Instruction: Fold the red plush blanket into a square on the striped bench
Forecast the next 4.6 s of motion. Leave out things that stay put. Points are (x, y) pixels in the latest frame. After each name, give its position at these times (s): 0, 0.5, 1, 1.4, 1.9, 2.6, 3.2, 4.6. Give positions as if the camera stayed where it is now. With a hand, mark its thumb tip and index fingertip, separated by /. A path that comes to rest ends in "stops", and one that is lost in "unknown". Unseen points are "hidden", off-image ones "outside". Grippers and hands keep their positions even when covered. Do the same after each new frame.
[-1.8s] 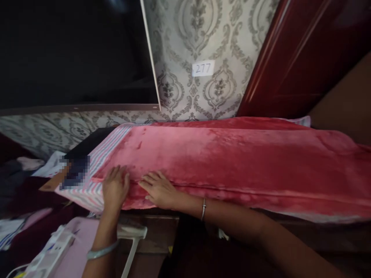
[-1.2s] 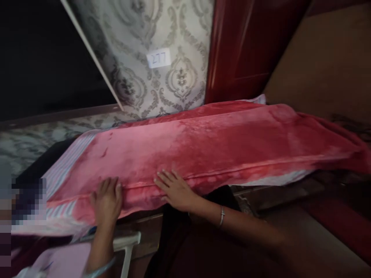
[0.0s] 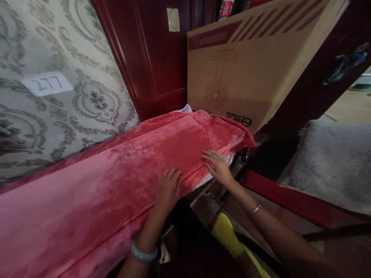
red plush blanket: (125, 178) (129, 175) (132, 171) (137, 165) (139, 160) (145, 156) (145, 155) (131, 181)
left hand: (178, 180)/(182, 173) (179, 176)/(182, 176) (179, 179)/(184, 178) (195, 164)/(198, 163) (203, 155)/(204, 156) (200, 152)/(200, 144) (203, 158)/(204, 150) (148, 191)/(146, 178)
right hand: (205, 162)/(200, 157) (203, 159)/(198, 158) (206, 160)/(201, 160) (226, 147)/(221, 143) (226, 145)/(219, 143) (234, 139)/(237, 131) unknown

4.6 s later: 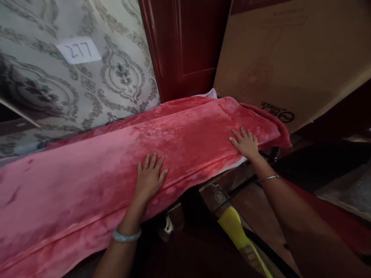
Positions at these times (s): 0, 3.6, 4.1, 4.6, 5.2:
red plush blanket: (148, 158) hidden (157, 160) (169, 154) (166, 155)

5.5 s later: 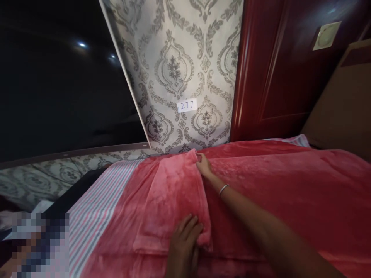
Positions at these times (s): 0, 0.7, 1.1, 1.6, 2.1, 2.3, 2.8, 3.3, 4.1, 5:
red plush blanket: (246, 199) (252, 201) (255, 201) (260, 201) (261, 200) (259, 201) (257, 201) (249, 199) stops
left hand: (192, 243)/(202, 228) (204, 250)/(215, 231) (204, 251)/(215, 233) (206, 253)/(218, 233) (215, 223)/(212, 200) (220, 232)/(220, 208) (206, 212)/(207, 194) (184, 191)/(178, 179) (176, 168)/(172, 162) (183, 182)/(181, 173)
right hand: (197, 164)/(195, 155) (201, 164)/(200, 158) (204, 163)/(203, 164) (204, 163)/(205, 156) (205, 165)/(205, 154) (205, 161)/(207, 152) (191, 173)/(196, 164) (190, 177)/(195, 166) (193, 170)/(197, 162) (194, 168)/(198, 161)

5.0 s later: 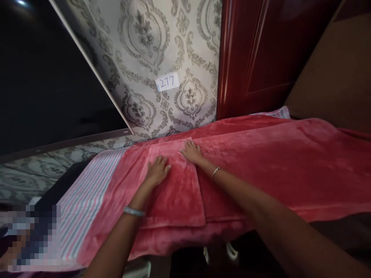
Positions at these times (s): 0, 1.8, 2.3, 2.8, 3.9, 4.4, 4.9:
red plush blanket: (229, 171) (222, 165) (224, 162) (226, 158) (216, 169) (208, 170) (204, 172)
right hand: (179, 150)/(183, 143) outside unknown

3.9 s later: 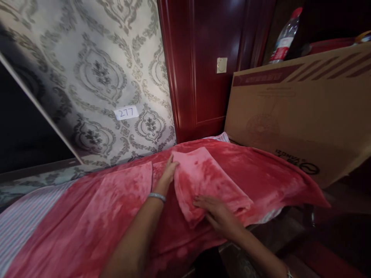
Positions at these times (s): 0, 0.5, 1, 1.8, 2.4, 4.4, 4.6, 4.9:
red plush blanket: (167, 197) (164, 199) (161, 200) (159, 205) (161, 203) (161, 204) stops
right hand: (209, 213)/(193, 205) (200, 217)/(185, 207) (194, 221)/(180, 210) (193, 224)/(180, 208) (234, 209)/(225, 189) (245, 215)/(232, 193) stops

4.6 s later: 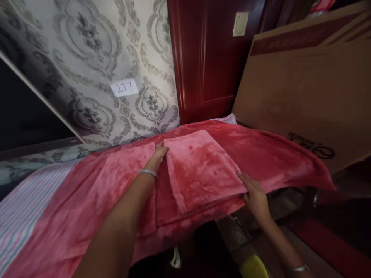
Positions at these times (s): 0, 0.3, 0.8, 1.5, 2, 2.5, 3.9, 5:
left hand: (171, 149)/(168, 141) (178, 172)/(170, 158) (182, 198)/(179, 176) (194, 185)/(189, 169) (181, 162)/(182, 160) (179, 148)/(172, 142) stops
right hand: (246, 193)/(236, 174) (245, 192)/(236, 174) (247, 193)/(235, 176) (207, 178)/(205, 165) (194, 155)/(193, 146) (194, 141)/(196, 136) (198, 142)/(198, 138) (197, 143)/(199, 138)

